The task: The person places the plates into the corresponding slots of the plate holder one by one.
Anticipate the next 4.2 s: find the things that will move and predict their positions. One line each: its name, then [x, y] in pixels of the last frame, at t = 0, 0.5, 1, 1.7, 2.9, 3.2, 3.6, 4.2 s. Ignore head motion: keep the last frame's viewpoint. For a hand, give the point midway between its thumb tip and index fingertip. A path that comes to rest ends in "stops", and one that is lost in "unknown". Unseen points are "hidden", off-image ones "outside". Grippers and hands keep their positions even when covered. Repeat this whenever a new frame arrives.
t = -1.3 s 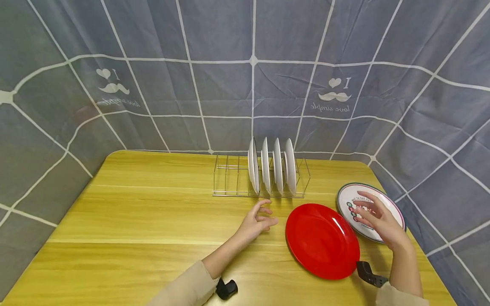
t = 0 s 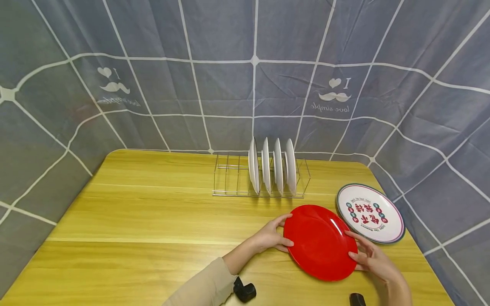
red plate: [320, 242] [321, 239] [314, 225] [272, 183] [218, 151] [229, 153] [238, 153] [243, 163]
left hand: [292, 230] [291, 224] [282, 210] [238, 175] [197, 150] [216, 151] [232, 153] [243, 164]
right hand: [345, 244] [345, 240] [339, 225] [320, 184] [303, 171] stops

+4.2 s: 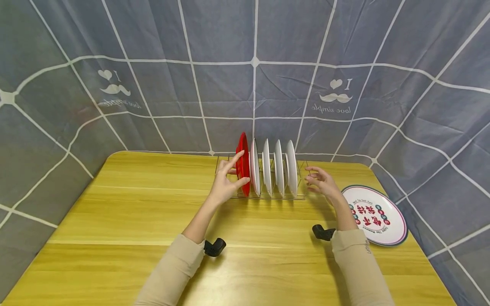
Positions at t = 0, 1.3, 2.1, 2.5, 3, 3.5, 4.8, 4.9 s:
white plate with red characters: [373, 215] [373, 215] [373, 215] [373, 215] [372, 214] [366, 218] [352, 220] [351, 218]
left hand: [244, 165] [250, 177] [314, 213] [315, 209] [323, 208] [330, 214] [323, 213] [323, 212]
right hand: [303, 173] [334, 178] [390, 207] [410, 217] [401, 220] [388, 226] [377, 229] [376, 228]

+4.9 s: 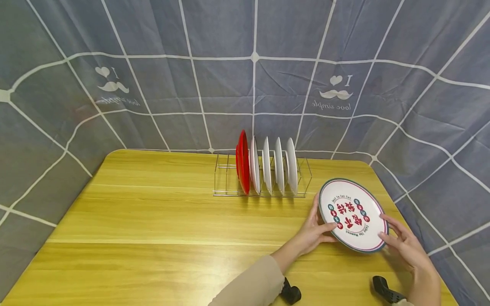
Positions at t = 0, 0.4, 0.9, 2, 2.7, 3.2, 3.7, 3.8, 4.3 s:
white plate with red characters: [353, 215] [345, 204] [323, 187] [241, 144] [191, 135] [206, 143] [223, 149] [227, 150] [232, 159]
left hand: [324, 209] [319, 200] [298, 183] [207, 149] [162, 144] [191, 151] [216, 155] [221, 155] [230, 164]
right hand: [377, 225] [367, 214] [352, 191] [307, 171] stops

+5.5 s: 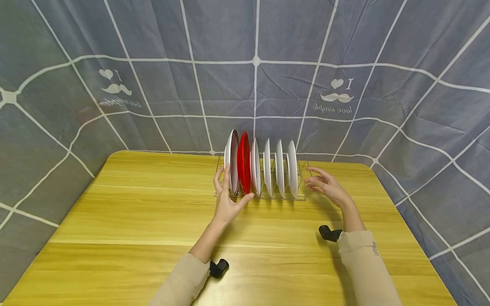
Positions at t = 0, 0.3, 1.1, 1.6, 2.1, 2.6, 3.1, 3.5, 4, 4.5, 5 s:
red plate: [244, 163] [244, 160] [232, 149] [232, 150] [232, 150] [232, 150] [232, 150] [233, 145] [242, 139] [249, 133] hidden
white plate with red characters: [232, 161] [232, 158] [224, 143] [223, 143] [223, 143] [223, 143] [223, 143] [224, 138] [236, 129] [248, 123] hidden
wire plate rack with white plates: [264, 178] [264, 179] [259, 182] [259, 182] [259, 182] [259, 182] [259, 182] [256, 182] [256, 181] [254, 180] hidden
left hand: [238, 178] [231, 175] [216, 159] [215, 159] [255, 188] [282, 205] [283, 204] [279, 206] [265, 214] [248, 209] unknown
right hand: [306, 175] [305, 182] [288, 202] [297, 192] [298, 183] [296, 184] [295, 186] [293, 192] [286, 205] [273, 207] unknown

